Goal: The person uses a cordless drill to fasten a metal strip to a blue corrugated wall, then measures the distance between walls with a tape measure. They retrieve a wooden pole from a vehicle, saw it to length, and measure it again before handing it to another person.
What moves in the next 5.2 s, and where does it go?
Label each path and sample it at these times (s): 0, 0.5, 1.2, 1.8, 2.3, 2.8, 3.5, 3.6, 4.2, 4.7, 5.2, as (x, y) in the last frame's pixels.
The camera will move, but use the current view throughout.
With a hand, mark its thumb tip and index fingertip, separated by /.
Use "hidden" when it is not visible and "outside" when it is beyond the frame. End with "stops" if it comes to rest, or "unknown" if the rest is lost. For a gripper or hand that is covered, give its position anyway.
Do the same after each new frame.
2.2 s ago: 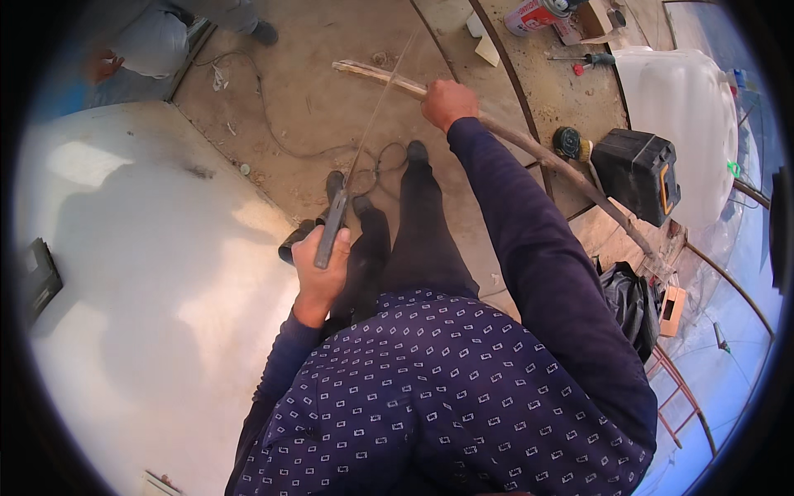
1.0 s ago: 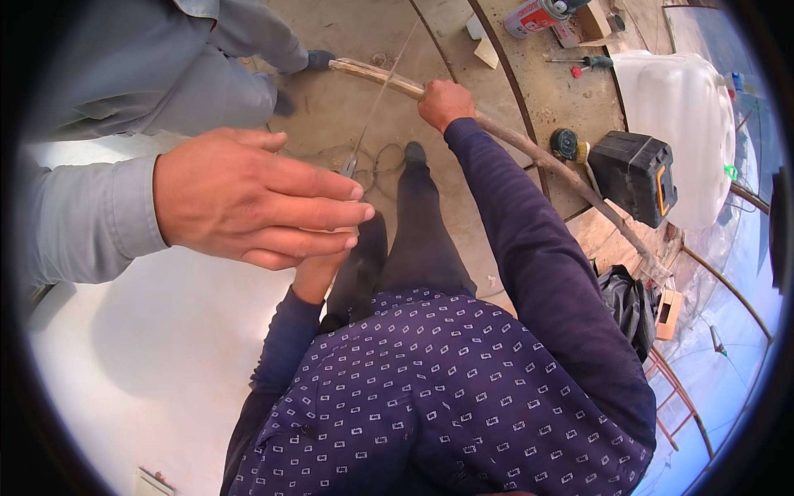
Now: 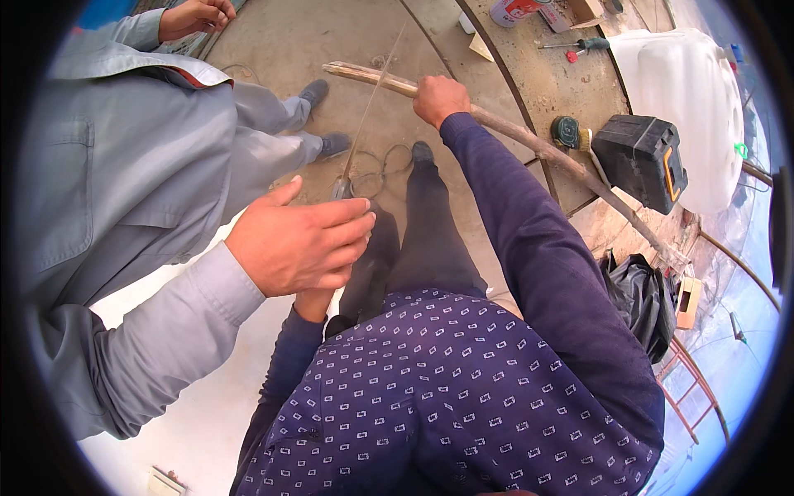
long wooden pole: (536, 145) (538, 147) (565, 180) (589, 186) (584, 192) (592, 191) (602, 193) (603, 195) (599, 192) stops
hand saw with gray handle: (354, 151) (367, 117) (429, 165) (466, 195) (494, 211) (501, 221) (522, 242) (525, 220) (516, 280) (511, 286) (513, 255)
left hand: (293, 187)/(352, 194) (311, 173)/(367, 190) (404, 223)/(413, 217) (464, 251)/(460, 243) (495, 264)/(491, 250) (506, 270)/(503, 260) (528, 271)/(523, 284) (529, 261)/(522, 274) (524, 303)/(517, 313) (519, 314)/(513, 322) (520, 287)/(512, 300)
right hand: (426, 99)/(427, 98) (427, 100)/(430, 99) (461, 156)/(461, 155) (499, 170)/(498, 171) (510, 188)/(512, 188) (514, 187)/(516, 187) (527, 179)/(527, 180) (528, 179)/(528, 181) (527, 177)/(526, 177) stops

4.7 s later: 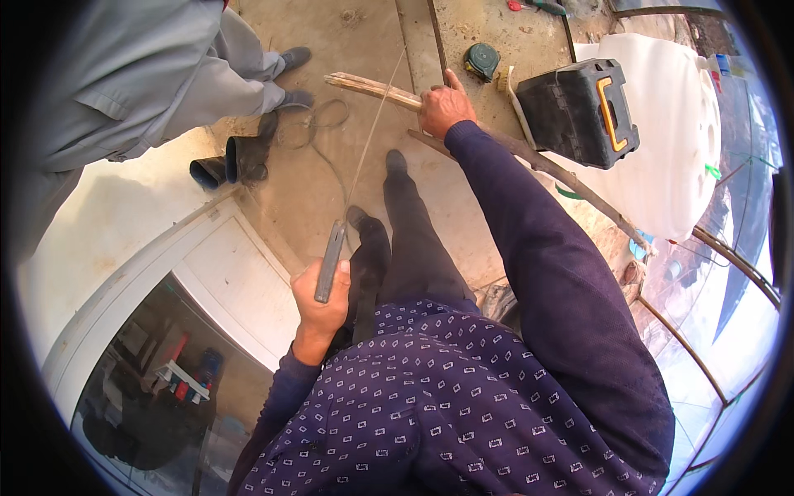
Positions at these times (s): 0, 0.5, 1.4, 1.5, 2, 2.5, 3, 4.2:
hand saw with gray handle: (352, 192) (365, 154) (387, 98) (381, 103) (371, 126) (358, 157) (346, 185) (394, 71)
left hand: (354, 235)/(347, 250) (365, 200)/(355, 221) (377, 164)/(368, 183) (373, 171)/(363, 191) (360, 188)/(352, 203) (346, 219)/(340, 231) (339, 243)/(333, 253) (385, 122)/(372, 142)

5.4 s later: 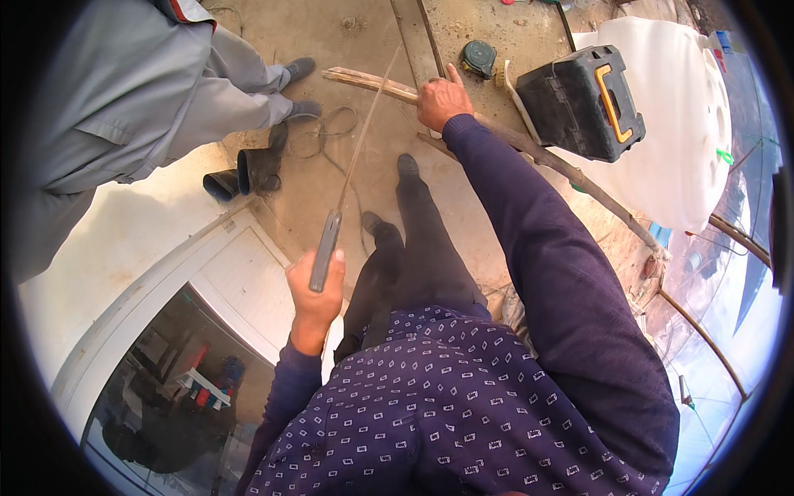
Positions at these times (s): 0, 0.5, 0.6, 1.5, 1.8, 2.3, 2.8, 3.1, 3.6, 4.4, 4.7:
hand saw with gray handle: (346, 184) (347, 189) (347, 193) (342, 202) (373, 103) (375, 99) (370, 113) (357, 141) (368, 114) (340, 188) (378, 80)
left hand: (342, 238)/(337, 252) (346, 247)/(340, 261) (348, 242)/(343, 257) (341, 260)/(338, 269) (369, 156)/(359, 174) (367, 152)/(357, 171) (361, 168)/(354, 182) (355, 193)/(347, 212) (364, 168)/(355, 187) (332, 249)/(327, 264) (370, 137)/(361, 156)

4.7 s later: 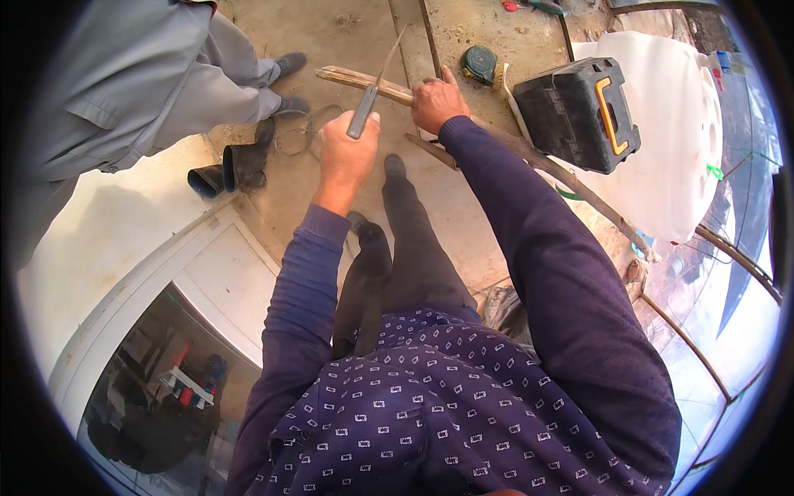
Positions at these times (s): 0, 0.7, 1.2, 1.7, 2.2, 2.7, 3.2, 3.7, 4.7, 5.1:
hand saw with gray handle: (378, 79) (330, 197) (331, 197) (331, 200) (335, 193) (336, 186) (339, 178) (349, 161) (373, 89) (296, 182)
left hand: (366, 138)/(356, 157) (321, 267)/(318, 277) (322, 258)/(320, 274) (323, 261)/(321, 269) (325, 253)/(321, 267) (323, 242)/(319, 258) (327, 227)/(322, 242) (340, 210)/(334, 225) (366, 137)/(351, 159) (290, 245)/(286, 263)

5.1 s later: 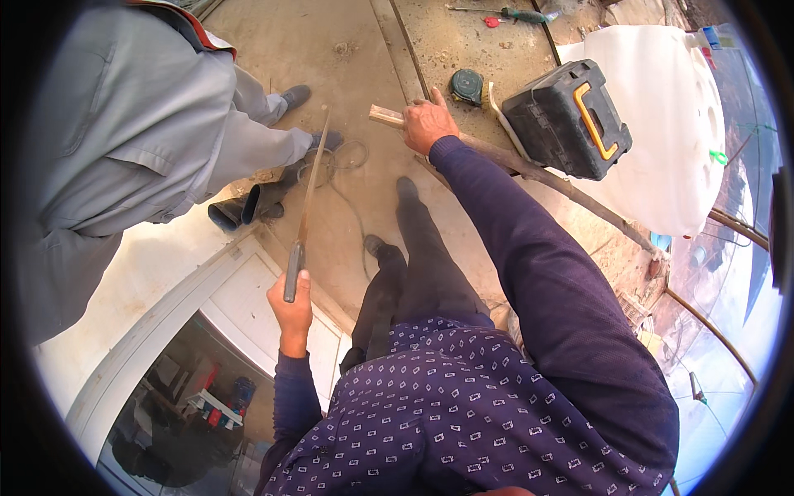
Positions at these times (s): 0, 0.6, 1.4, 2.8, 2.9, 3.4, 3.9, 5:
long wooden pole: (515, 162) (543, 178) hidden (545, 360) (539, 364) (542, 192) (560, 188) (527, 157)
hand saw with gray handle: (305, 217) (275, 181) (427, 54) (462, 32) stops
left hand: (305, 273)/(303, 289) (273, 257)/(272, 272) (368, 103)/(356, 98) (489, 241)/(502, 225) (466, 220)/(481, 209) (412, 114)/(423, 107) (440, 126)/(454, 118) (449, 92)/(470, 71)
right hand: (411, 122)/(411, 122) (415, 118)/(416, 118) (693, 215)/(689, 230) unknown

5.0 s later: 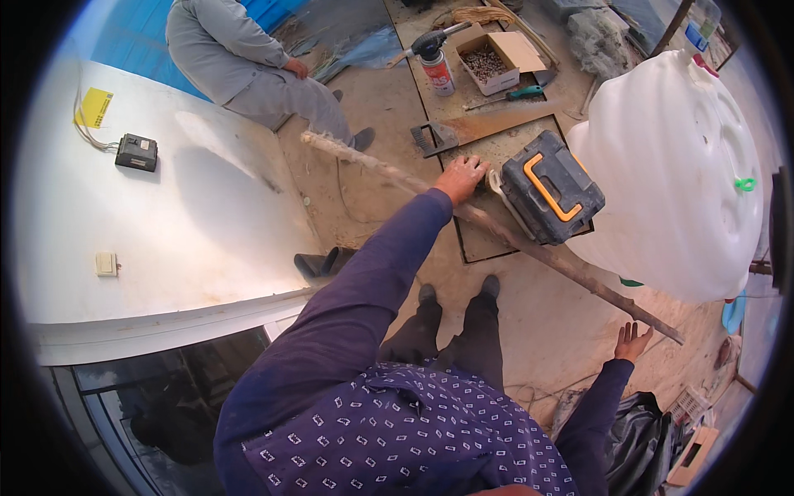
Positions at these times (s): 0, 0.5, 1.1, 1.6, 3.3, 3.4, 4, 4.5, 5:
long wooden pole: (478, 217) (478, 217) (478, 217) (478, 217) (478, 209) (477, 208) (451, 194) (440, 182) (439, 183)
dark green tape measure: (475, 175) (449, 300) (447, 303) (538, 273) (379, 168) (381, 168) (383, 167) (386, 172) (387, 175)
left hand: (470, 182)/(485, 162) (451, 294)/(456, 296) (447, 310)/(446, 285) (531, 279)/(535, 262) (389, 171)/(386, 162) (389, 171)/(386, 163) (392, 171)/(386, 167) stops
right hand: (653, 328)/(649, 327) (474, 308)/(470, 300) (565, 335)/(563, 333) (680, 343)/(675, 342) (631, 303)/(631, 299) (632, 304)/(632, 299) (562, 288)/(561, 286) (425, 175)/(433, 172) (428, 185)/(430, 188)

